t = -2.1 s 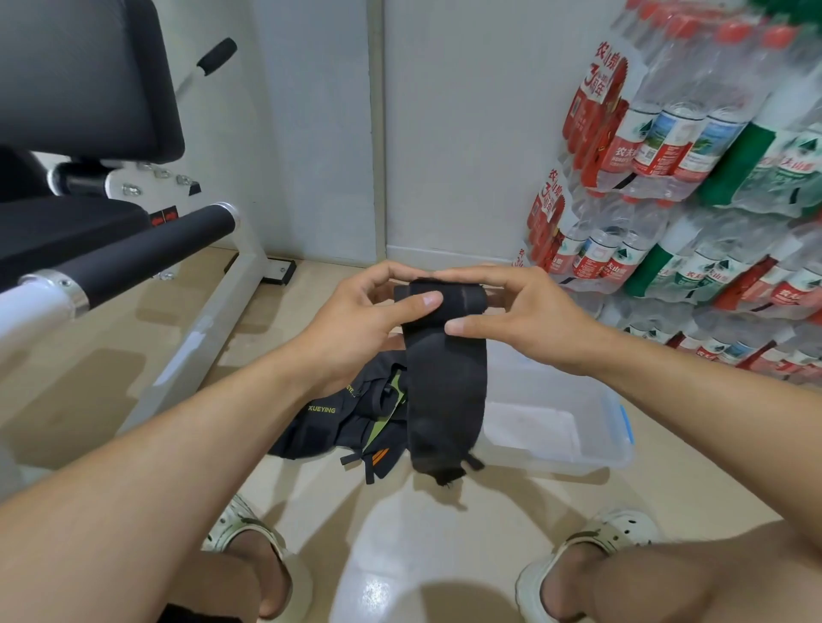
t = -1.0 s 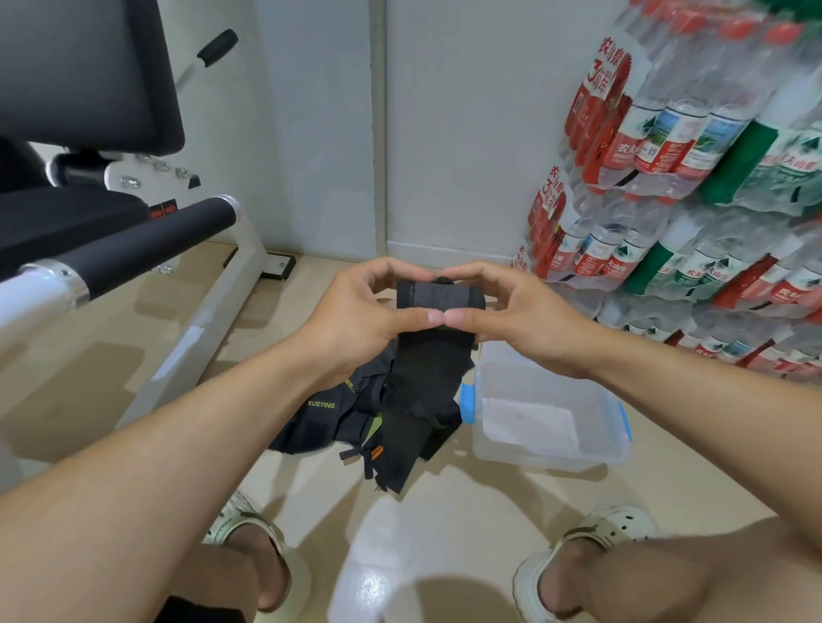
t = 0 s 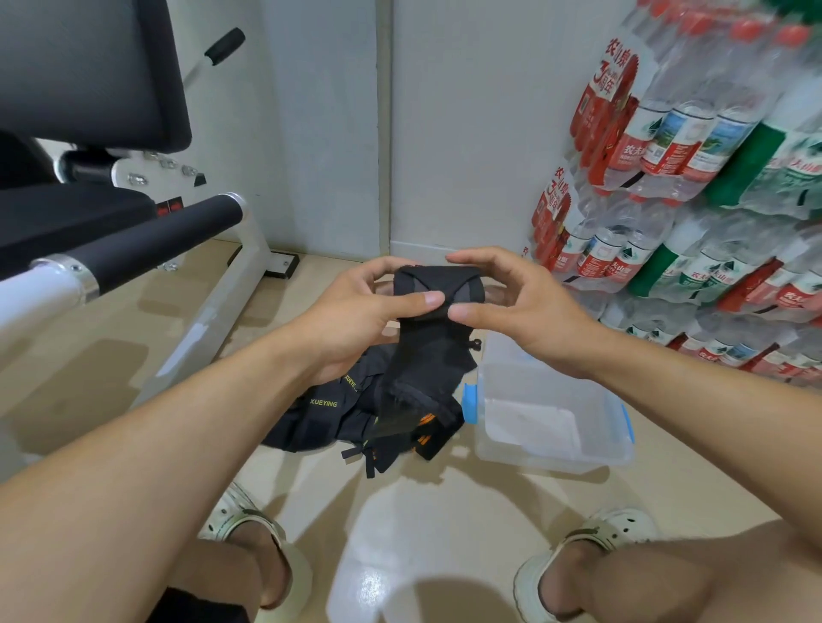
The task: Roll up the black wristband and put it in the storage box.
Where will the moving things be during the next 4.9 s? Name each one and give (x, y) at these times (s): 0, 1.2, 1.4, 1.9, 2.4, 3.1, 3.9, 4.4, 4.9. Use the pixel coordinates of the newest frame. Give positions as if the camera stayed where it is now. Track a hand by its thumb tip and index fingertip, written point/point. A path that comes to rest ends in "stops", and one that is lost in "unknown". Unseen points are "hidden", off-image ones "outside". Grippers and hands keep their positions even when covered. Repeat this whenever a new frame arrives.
black wristband with white logo: (435, 324) (435, 323) (435, 325) (444, 329) (444, 314) (441, 324) (457, 311) (451, 314) (449, 318)
left hand: (439, 302)/(431, 278) (437, 303)/(434, 266) (437, 320)/(438, 269) (443, 301)/(437, 276) (429, 291)/(426, 260) (440, 304)/(432, 277) (453, 295)/(446, 286) (437, 316)/(429, 268) (442, 297)/(434, 281)
right hand: (455, 311)/(449, 260) (463, 274)/(441, 269) (458, 290)/(440, 278) (456, 308)/(461, 258) (470, 297)/(458, 248) (460, 313)/(453, 270) (461, 320)/(462, 262) (470, 271)/(456, 255) (459, 301)/(454, 258)

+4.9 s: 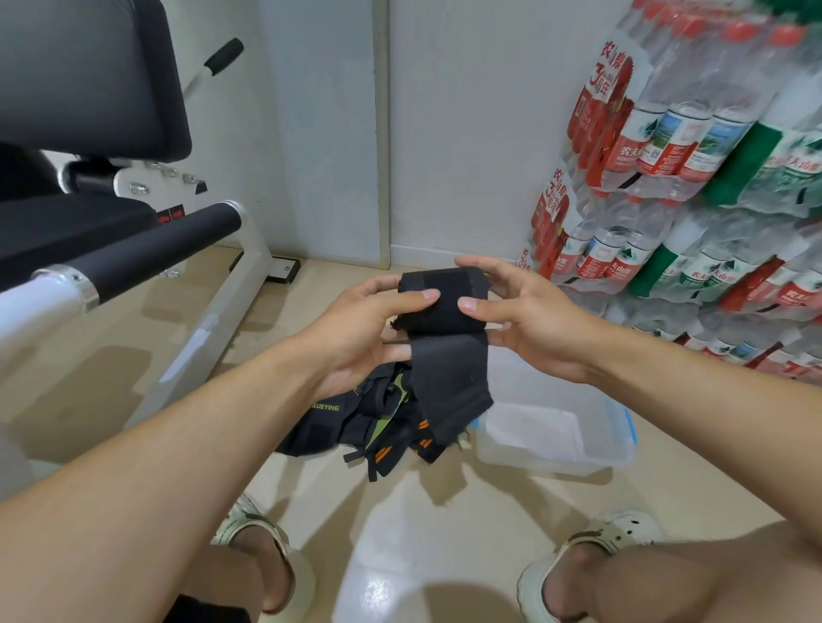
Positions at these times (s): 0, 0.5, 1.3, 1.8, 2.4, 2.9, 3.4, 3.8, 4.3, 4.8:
black wristband with white logo: (446, 321) (444, 316) (449, 308) (441, 316) (446, 315) (493, 319) (534, 373) (515, 411) (519, 406) (508, 394)
left hand: (438, 301)/(431, 285) (437, 333)/(425, 277) (436, 313)/(427, 276) (416, 277)/(438, 301) (427, 272)/(428, 294) (449, 289)/(473, 309) (505, 336)/(497, 339) (502, 345)/(492, 348) (496, 352)/(486, 357) (494, 352)/(483, 353)
right hand: (455, 305)/(451, 262) (459, 282)/(443, 273) (460, 285)/(446, 272) (436, 315)/(436, 274) (427, 324)/(442, 282) (474, 331)/(473, 301) (517, 383)/(531, 359) (505, 428)/(514, 410) (521, 429)/(520, 427) (488, 423)/(497, 407)

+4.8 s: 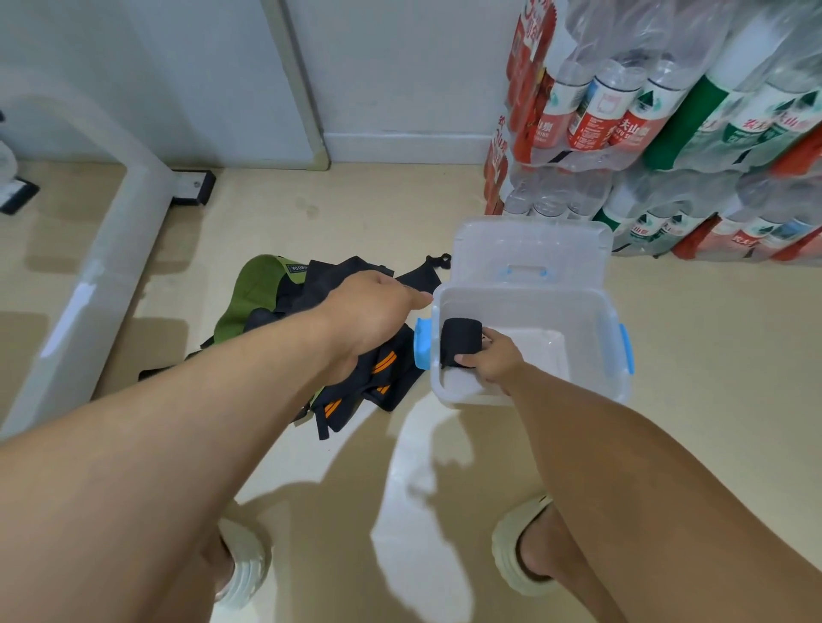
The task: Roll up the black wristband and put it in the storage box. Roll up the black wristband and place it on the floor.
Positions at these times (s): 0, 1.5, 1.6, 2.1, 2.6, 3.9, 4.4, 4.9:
black wristband with white logo: (461, 342) (465, 418) (476, 414) (477, 383) (467, 462) (463, 426) stops
black XUEYING wrist strap: (208, 393) (208, 393) (208, 393) (208, 393) (208, 393) (208, 393) (192, 369) outside
left hand: (429, 292)/(413, 295) (396, 367)/(373, 332) (388, 378)/(368, 344) (385, 360)/(366, 333) (382, 378)/(363, 331) (126, 333)/(161, 299) (73, 339)/(104, 307) outside/(1, 248)
right hand: (454, 360)/(467, 338) (459, 431)/(464, 409) (472, 433)/(478, 409) (471, 399)/(480, 374) (458, 470)/(469, 468) (297, 366)/(317, 347) (242, 367)/(254, 374) (179, 274)/(165, 276)

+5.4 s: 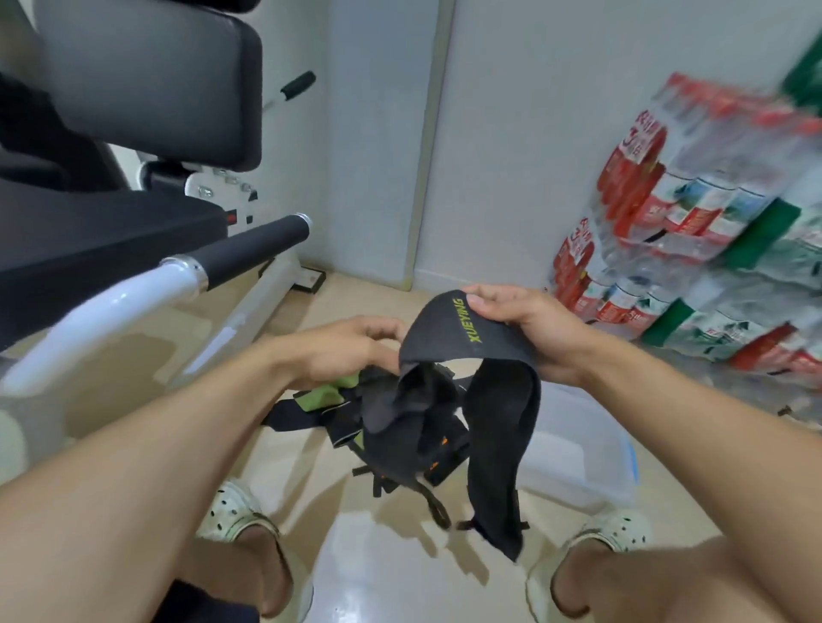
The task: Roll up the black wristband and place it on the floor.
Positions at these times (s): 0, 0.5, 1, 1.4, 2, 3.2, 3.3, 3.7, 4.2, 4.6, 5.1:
black XUEYING wrist strap: (482, 337) (514, 341) (521, 346) (489, 331) (477, 359) (595, 310) (582, 328) (511, 327) (468, 372) (479, 383) (497, 381)
black XUEYING wrist strap: hidden hidden hidden hidden hidden hidden hidden (422, 284) (444, 304) (441, 329) (413, 333)
black XUEYING wrist strap: (405, 424) (360, 419) (381, 401) (413, 389) (418, 440) (421, 383) (341, 437) stops
left hand: (409, 378)/(417, 356) (384, 387)/(389, 363) (391, 386)/(395, 367) (386, 363)/(402, 368) (391, 360)/(407, 358) (335, 324)/(328, 304) (348, 328)/(348, 311) (423, 297)/(453, 336) (451, 300)/(452, 303) (429, 306)/(437, 308) (398, 296)/(402, 280)
right hand: (466, 305)/(440, 310) (490, 306)/(479, 318) (517, 313)/(510, 320) (483, 288)/(481, 294) (459, 317)/(456, 315) (610, 267)/(602, 266) (594, 278)/(589, 276) (526, 295)/(519, 303) (490, 325)/(492, 299) (512, 293)/(514, 299) (515, 297)/(513, 302)

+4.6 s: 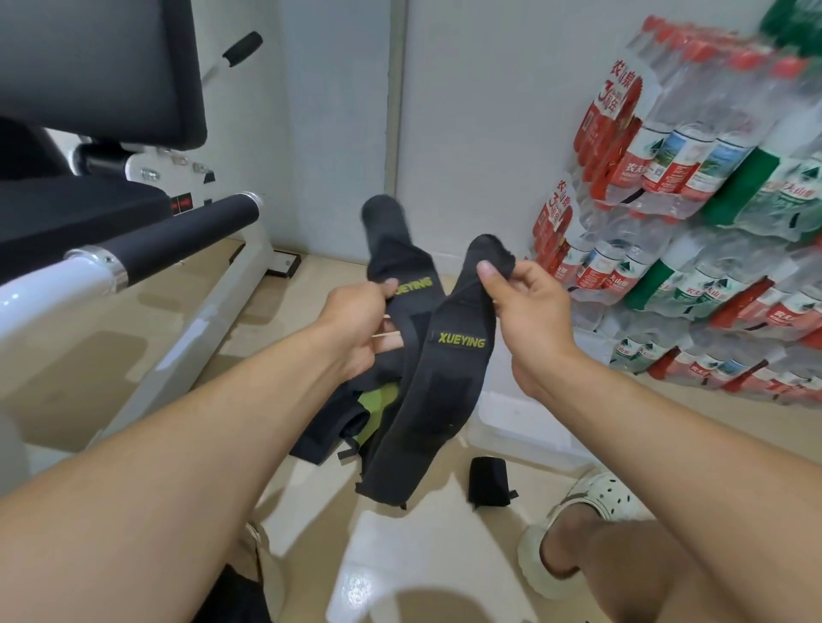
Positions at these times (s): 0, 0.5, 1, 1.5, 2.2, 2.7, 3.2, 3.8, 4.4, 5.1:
black XUEYING wrist strap: (453, 362) (473, 358) (456, 368) (454, 380) (414, 437) (403, 479) stops
black XUEYING wrist strap: (411, 308) (383, 314) (388, 341) (406, 350) (266, 423) (278, 390) (245, 378) (316, 372) (354, 264) (377, 300)
black XUEYING wrist strap: (326, 430) (326, 430) (326, 430) (326, 430) (326, 430) (326, 430) (321, 332) (396, 366) (385, 369) (407, 346)
left hand: (397, 285)/(406, 287) (364, 276)/(367, 259) (380, 272)/(386, 279) (409, 286)/(414, 289) (292, 359)/(270, 369) (282, 339)/(272, 352) (245, 315)/(237, 334) (314, 291)/(301, 317) (398, 303)/(388, 287) (380, 271)/(380, 263)
right hand: (481, 266)/(484, 272) (485, 270)/(484, 276) (474, 273)/(468, 274) (452, 292)/(443, 288) (385, 376)/(393, 387) (360, 427)/(336, 393) (357, 328)/(341, 330) (460, 314)/(423, 308) (460, 315)/(417, 317) (449, 296)/(447, 283)

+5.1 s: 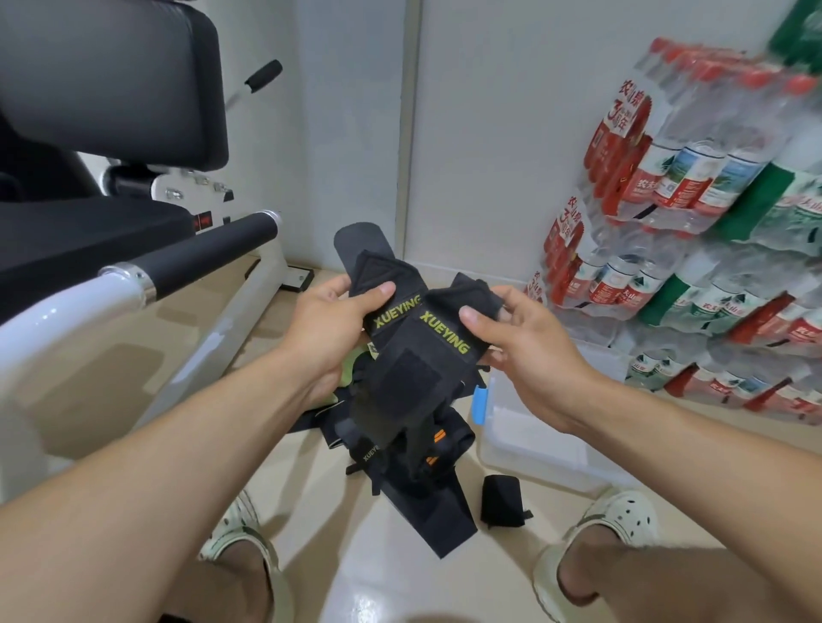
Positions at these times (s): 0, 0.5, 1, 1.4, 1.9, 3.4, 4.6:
black XUEYING wrist strap: (390, 315) (403, 372) (402, 383) (411, 350) (420, 344) (421, 346) (426, 309)
black XUEYING wrist strap: (424, 360) (484, 396) (449, 405) (474, 385) (462, 415) (481, 408) (437, 423)
left hand: (394, 286)/(394, 278) (420, 324)/(426, 315) (433, 318)/(426, 315) (401, 295)/(380, 281) (425, 293)/(372, 270) (420, 313)/(415, 311) (429, 327)/(422, 307)
right hand: (462, 311)/(461, 298) (487, 299)/(466, 304) (461, 315)/(454, 324) (476, 310)/(470, 313) (456, 311)/(444, 315) (475, 295)/(463, 302) (446, 328)/(436, 335)

